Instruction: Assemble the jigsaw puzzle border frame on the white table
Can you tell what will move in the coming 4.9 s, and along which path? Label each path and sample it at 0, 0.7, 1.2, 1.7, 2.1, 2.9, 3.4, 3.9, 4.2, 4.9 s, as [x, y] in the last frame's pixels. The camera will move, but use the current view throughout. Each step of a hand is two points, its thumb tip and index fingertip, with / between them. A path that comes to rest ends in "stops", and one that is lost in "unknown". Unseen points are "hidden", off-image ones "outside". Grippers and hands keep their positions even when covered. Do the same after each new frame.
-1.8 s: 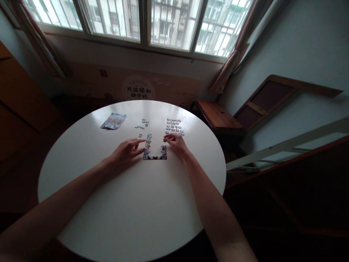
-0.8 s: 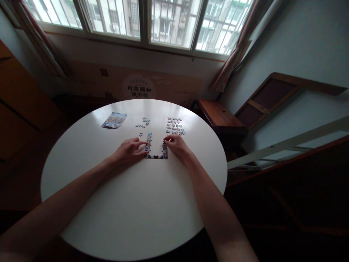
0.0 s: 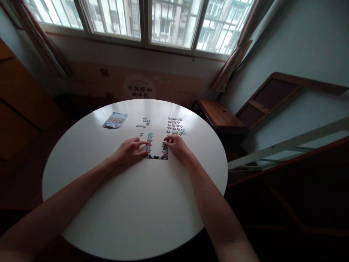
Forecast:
small jigsaw edge piece: [148, 124] [148, 124] [148, 124] [148, 124] [148, 124] [148, 124] [148, 124] [148, 124] [148, 125] [165, 129]
left hand: [147, 152]/[149, 144] [147, 152]/[149, 144] [147, 151]/[148, 145] [146, 150]/[148, 145] [146, 150]/[148, 144] [146, 150]/[148, 144] [143, 136]/[144, 134] [149, 124]/[145, 123] [148, 125]/[145, 122] [163, 130]/[163, 129]
right hand: [165, 143]/[163, 141] [166, 142]/[163, 142] [165, 141]/[163, 142] [165, 142]/[163, 141] [165, 142]/[163, 141] [165, 141]/[163, 142] [165, 141]/[163, 142] [165, 142]/[163, 141] [165, 141]/[162, 141] [167, 136]/[165, 132]

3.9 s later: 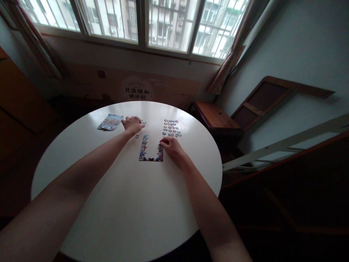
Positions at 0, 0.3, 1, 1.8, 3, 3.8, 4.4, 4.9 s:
small jigsaw edge piece: [144, 126] [144, 127] [160, 131] [161, 138] [160, 142] stops
left hand: [145, 126]/[141, 125] [144, 127]/[141, 124] [159, 131]/[159, 131] [147, 144]/[148, 142] [144, 149]/[145, 146] stops
right hand: [161, 143]/[158, 143] [161, 143]/[158, 143] [163, 137]/[161, 134] [163, 139]/[162, 139] [163, 143]/[160, 142] stops

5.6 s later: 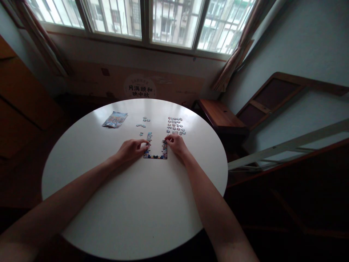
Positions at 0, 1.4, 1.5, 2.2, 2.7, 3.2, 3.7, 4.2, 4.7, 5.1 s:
small jigsaw edge piece: [145, 118] [145, 118] [145, 118] [145, 118] [140, 119] [141, 119] [140, 119] [158, 135] [161, 136] [167, 135]
left hand: [148, 146]/[148, 144] [148, 147]/[148, 144] [148, 146]/[148, 143] [139, 121]/[144, 116] [139, 121]/[139, 119] [140, 121]/[140, 120] [139, 120]/[140, 119] [158, 136]/[156, 133] [158, 137]/[154, 136] [145, 142]/[146, 140]
right hand: [167, 141]/[164, 140] [166, 140]/[163, 140] [166, 140]/[163, 139] [166, 139]/[163, 137] [166, 139]/[163, 138] [166, 139]/[163, 138] [166, 139]/[163, 137] [158, 139]/[155, 136] [161, 137]/[162, 135] [168, 135]/[168, 134]

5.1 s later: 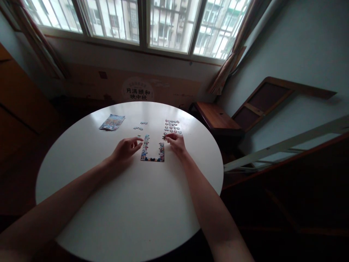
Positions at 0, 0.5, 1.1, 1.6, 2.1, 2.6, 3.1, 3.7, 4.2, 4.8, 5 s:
left hand: [142, 144]/[143, 143] [148, 156]/[151, 146] [148, 159]/[151, 148] [147, 151]/[149, 145] stops

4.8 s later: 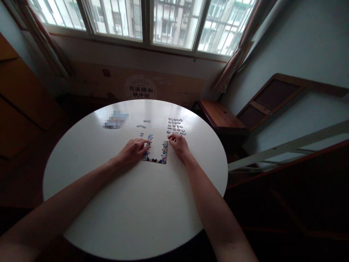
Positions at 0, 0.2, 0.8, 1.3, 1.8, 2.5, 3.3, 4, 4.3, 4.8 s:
small jigsaw edge piece: [142, 135] [142, 135] [142, 135] [142, 135] [142, 135] [142, 135] [141, 135] [142, 141] [146, 142] [152, 141]
left hand: [149, 147]/[150, 144] [149, 147]/[151, 143] [149, 148]/[151, 144] [149, 148]/[151, 145] [149, 148]/[151, 145] [147, 145]/[150, 140] [140, 138]/[141, 135] [141, 141]/[141, 141] [147, 141]/[147, 141] [151, 145]/[150, 139]
right hand: [170, 140]/[167, 139] [170, 140]/[167, 139] [170, 141]/[167, 139] [170, 141]/[167, 139] [170, 141]/[167, 139] [170, 141]/[167, 139] [170, 140]/[167, 139] [169, 140]/[166, 139] [156, 141]/[154, 139] [155, 141]/[155, 141]

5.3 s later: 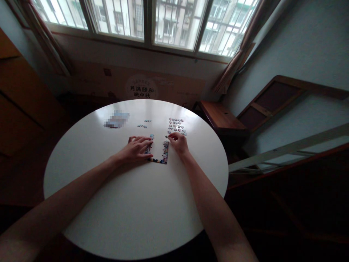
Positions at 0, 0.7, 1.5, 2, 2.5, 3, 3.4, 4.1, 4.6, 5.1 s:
left hand: [152, 156]/[155, 143] [152, 156]/[155, 143] [152, 156]/[154, 143] [152, 156]/[154, 143] [152, 156]/[154, 143] [151, 149]/[154, 143] [150, 148]/[154, 143] stops

